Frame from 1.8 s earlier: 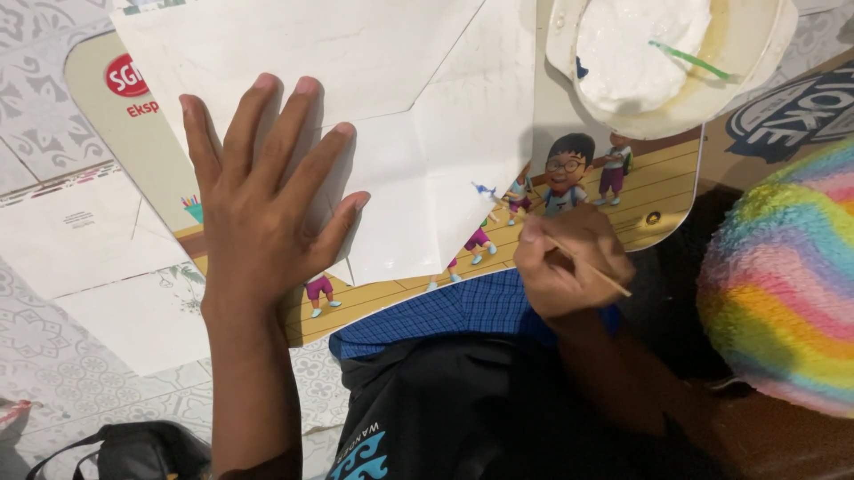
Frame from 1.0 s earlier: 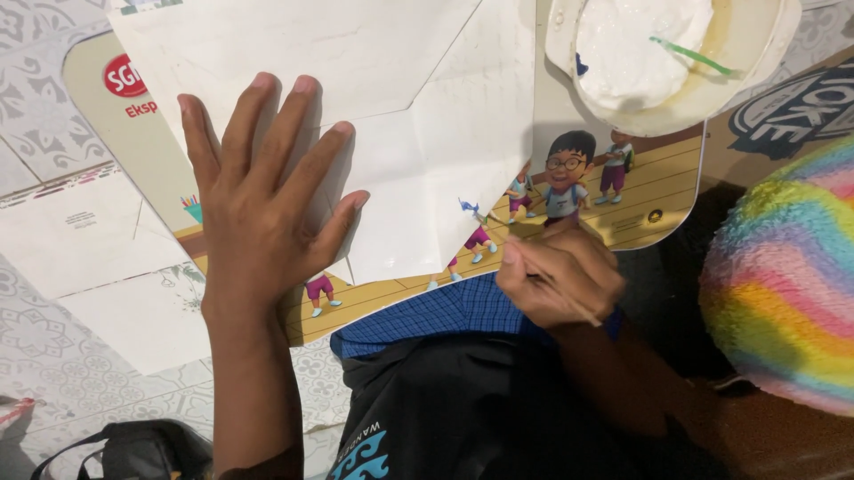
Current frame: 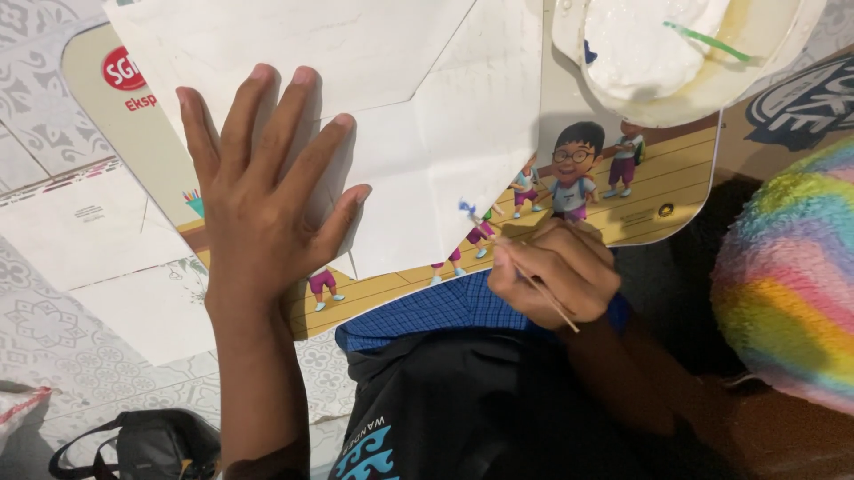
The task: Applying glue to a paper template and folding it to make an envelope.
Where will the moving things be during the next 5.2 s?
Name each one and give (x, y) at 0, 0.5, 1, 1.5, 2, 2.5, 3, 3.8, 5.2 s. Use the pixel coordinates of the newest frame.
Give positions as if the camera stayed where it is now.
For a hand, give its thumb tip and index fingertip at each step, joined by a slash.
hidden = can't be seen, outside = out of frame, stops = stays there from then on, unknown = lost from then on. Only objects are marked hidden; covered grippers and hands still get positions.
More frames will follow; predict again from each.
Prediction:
thin wooden glue brush with blue tip: (519, 268) (558, 230) (560, 236) (551, 241) (535, 247) (544, 240) (542, 245) (521, 261) (728, 139)
right hand: (511, 232)/(513, 246) (535, 204)/(543, 227) (540, 207)/(543, 208) (533, 213)/(532, 219) (516, 222)/(520, 225) (526, 215)/(531, 226) (527, 220)/(530, 231) (502, 235)/(511, 250) (709, 114)/(691, 141)

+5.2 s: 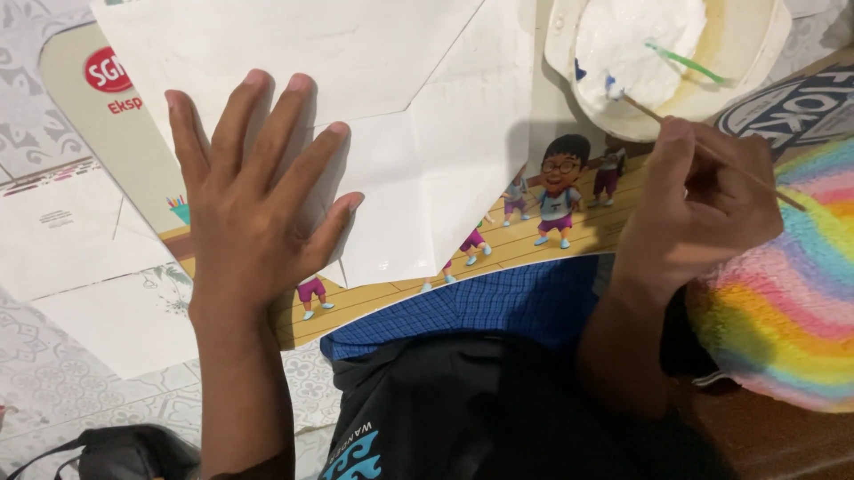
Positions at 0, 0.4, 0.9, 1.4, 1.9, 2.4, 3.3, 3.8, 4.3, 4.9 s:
thin wooden glue brush with blue tip: (705, 147) (710, 144) (568, 249) (547, 239) (549, 236) (515, 269) (500, 277) (777, 119) (733, 71) (728, 70)
left hand: (364, 184)/(347, 128) (365, 181)/(346, 125) (371, 178)/(350, 124) (369, 178)/(349, 123) (369, 180)/(349, 124) (368, 181)/(350, 123) (368, 181)/(350, 123) (352, 193)/(353, 162) (338, 202)/(333, 165) (306, 220)/(238, 156)
right hand: (687, 123)/(671, 148) (694, 123)/(675, 159) (552, 229)/(556, 239) (527, 218)/(531, 228) (530, 220)/(530, 226) (497, 244)/(501, 247) (487, 251)/(492, 257) (748, 99)/(770, 91) (688, 44)/(697, 46) (685, 50)/(691, 44)

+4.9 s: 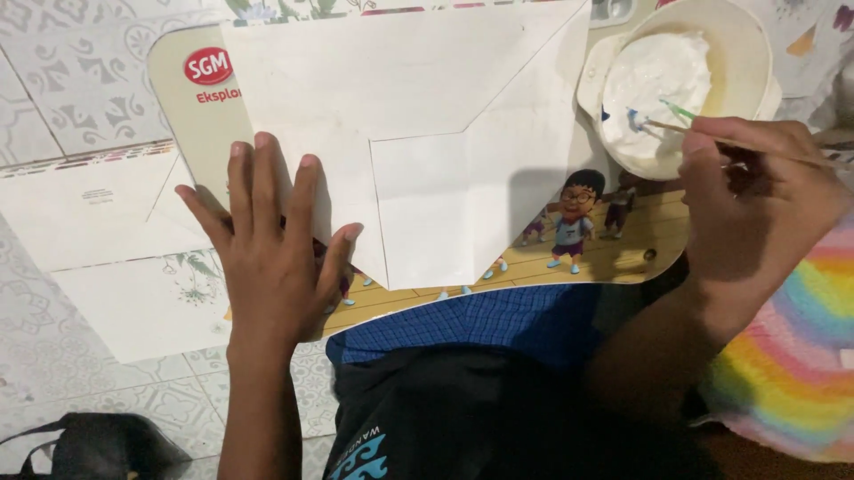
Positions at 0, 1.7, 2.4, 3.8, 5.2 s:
thin wooden glue brush with blue tip: (731, 143) (592, 164) (392, 210) (383, 214) (390, 219)
left hand: (358, 219)/(312, 153) (301, 219)/(281, 168) (289, 227)/(268, 171) (289, 228)/(265, 173) (281, 226)/(273, 177)
right hand: (698, 124)/(704, 120) (600, 210)/(598, 176) (367, 224)/(363, 215) (357, 222)/(355, 213) (365, 231)/(359, 220)

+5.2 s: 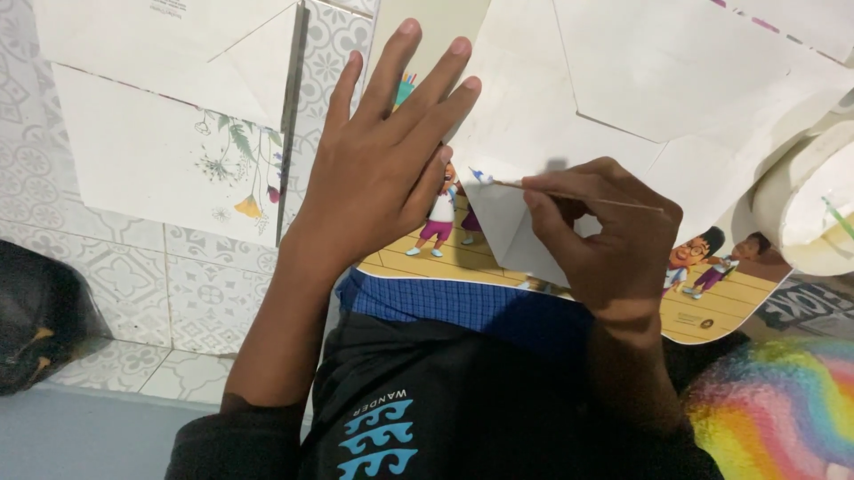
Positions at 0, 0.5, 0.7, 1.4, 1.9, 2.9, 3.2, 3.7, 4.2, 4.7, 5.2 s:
thin wooden glue brush with blue tip: (568, 193) (573, 206) (561, 196) (551, 209) (550, 205) (578, 216) (558, 209) (564, 203) (574, 209) (581, 225) (591, 241)
right hand: (527, 192)/(531, 179) (530, 208)/(536, 192) (522, 197)/(525, 182) (519, 206)/(522, 192) (518, 203)/(521, 192) (536, 214)/(545, 206) (523, 206)/(531, 200) (531, 202)/(537, 196) (538, 207)/(546, 200) (544, 220)/(550, 215) (555, 230)/(561, 235)

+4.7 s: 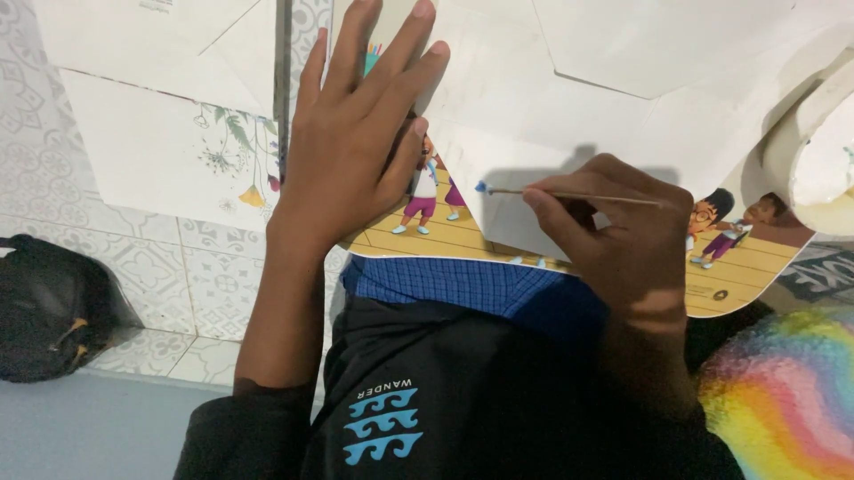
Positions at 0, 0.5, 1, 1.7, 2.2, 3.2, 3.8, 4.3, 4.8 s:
thin wooden glue brush with blue tip: (570, 195) (582, 212) outside outside outside outside (570, 160) (550, 155) (547, 156)
left hand: (419, 118)/(442, 53) (417, 122)/(441, 54) (428, 119)/(451, 52) (442, 126)/(465, 56) (443, 121)/(460, 54) (426, 131)/(448, 56) (406, 123)/(431, 59) (416, 123)/(442, 59) (415, 123)/(438, 58)
right hand: (531, 191)/(538, 185) (544, 202)/(551, 207) outside outside outside outside (524, 156)/(534, 154) (509, 146)/(516, 151) (505, 152)/(509, 150)

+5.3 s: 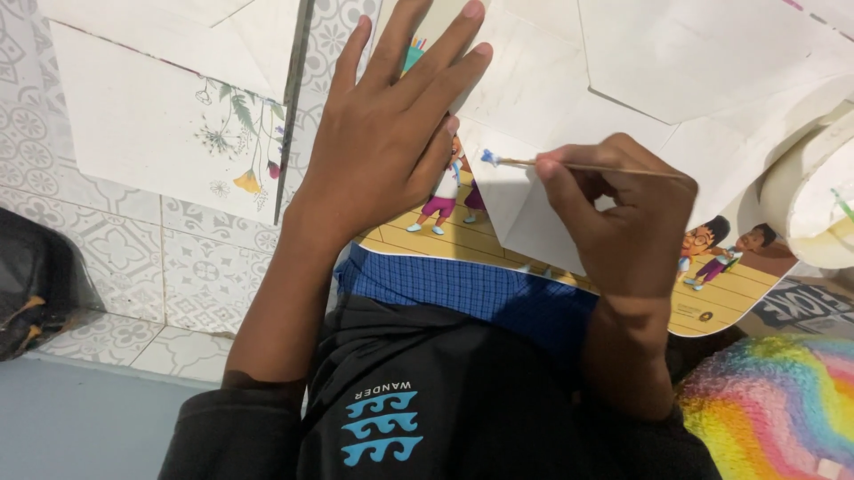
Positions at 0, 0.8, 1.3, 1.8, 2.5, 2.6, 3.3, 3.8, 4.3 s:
thin wooden glue brush with blue tip: (586, 167) (589, 182) (577, 180) (589, 178) (581, 176) (577, 182) (574, 193) stops
left hand: (449, 114)/(485, 51) (451, 112)/(484, 49) (445, 113)/(482, 49) (444, 113)/(478, 48) (443, 114)/(473, 45) stops
right hand: (541, 158)/(549, 164) (542, 176)/(548, 178) (534, 177)/(542, 172) (546, 178)/(552, 172) (545, 171)/(545, 170) (540, 179)/(546, 177) (543, 194)/(545, 187) (541, 192)/(542, 193) (539, 188)/(542, 186)

